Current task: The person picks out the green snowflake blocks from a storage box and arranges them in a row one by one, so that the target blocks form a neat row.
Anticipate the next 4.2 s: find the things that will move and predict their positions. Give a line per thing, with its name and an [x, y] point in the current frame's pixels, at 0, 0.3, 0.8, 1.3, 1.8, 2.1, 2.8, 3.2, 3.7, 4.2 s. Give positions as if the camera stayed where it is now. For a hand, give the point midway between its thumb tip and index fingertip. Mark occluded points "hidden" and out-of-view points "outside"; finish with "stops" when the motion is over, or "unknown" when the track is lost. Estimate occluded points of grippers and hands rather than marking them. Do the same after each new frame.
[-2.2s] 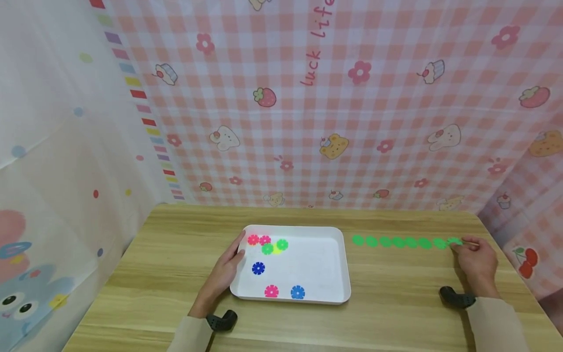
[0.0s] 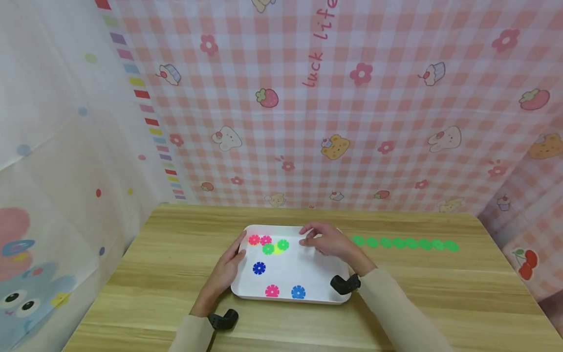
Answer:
green snowflake block: [283, 244] [283, 244] [283, 244] [283, 244] [284, 248] [284, 250] [285, 250] [288, 250] [298, 242] [319, 233]
right hand: [298, 236] [285, 240] [282, 240] [281, 242] [281, 245] [282, 247] [283, 247] [286, 245] [294, 239] [315, 229]

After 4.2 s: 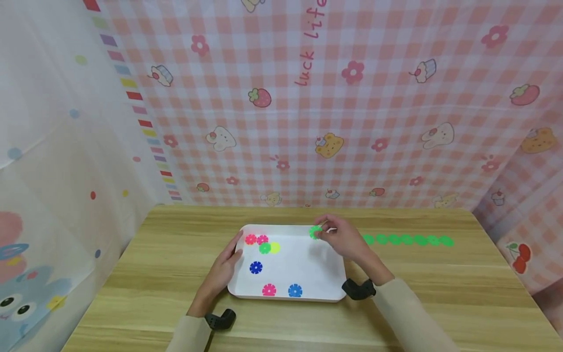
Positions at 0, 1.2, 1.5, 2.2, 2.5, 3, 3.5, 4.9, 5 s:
green snowflake block: [315, 232] [399, 223] [426, 225] [461, 235] [461, 237] [461, 238] stops
right hand: [311, 228] [394, 219] [419, 222] [453, 233] [454, 236] [454, 237] [453, 238] [404, 217] [391, 214]

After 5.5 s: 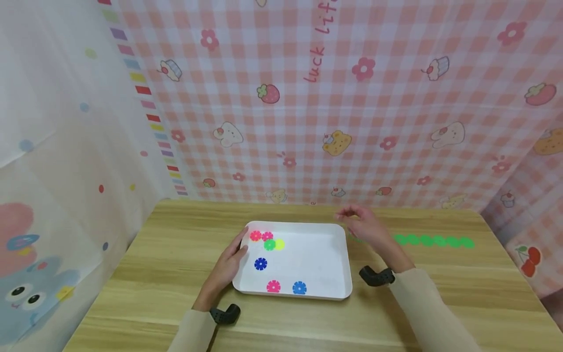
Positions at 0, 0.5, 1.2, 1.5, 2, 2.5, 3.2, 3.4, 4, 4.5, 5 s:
green snowflake block: [270, 244] [270, 244] [269, 246] [269, 245] [271, 246] [272, 248] [277, 248] [282, 243] [302, 231] [334, 227] [383, 226]
right hand: [333, 214] [289, 228] [267, 240] [267, 242] [268, 243] [271, 243] [276, 240] [281, 237] [301, 227] [333, 222] [379, 220]

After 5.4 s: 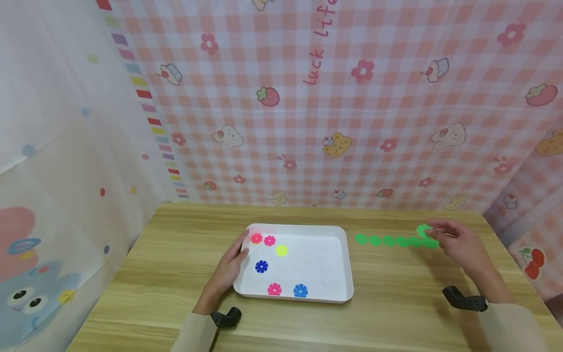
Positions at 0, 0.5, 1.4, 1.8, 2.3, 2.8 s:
green snowflake block: [424, 231] [466, 238] [487, 244] [485, 244] [483, 244] [480, 244]
right hand: [418, 224] [455, 233] [481, 238] stops

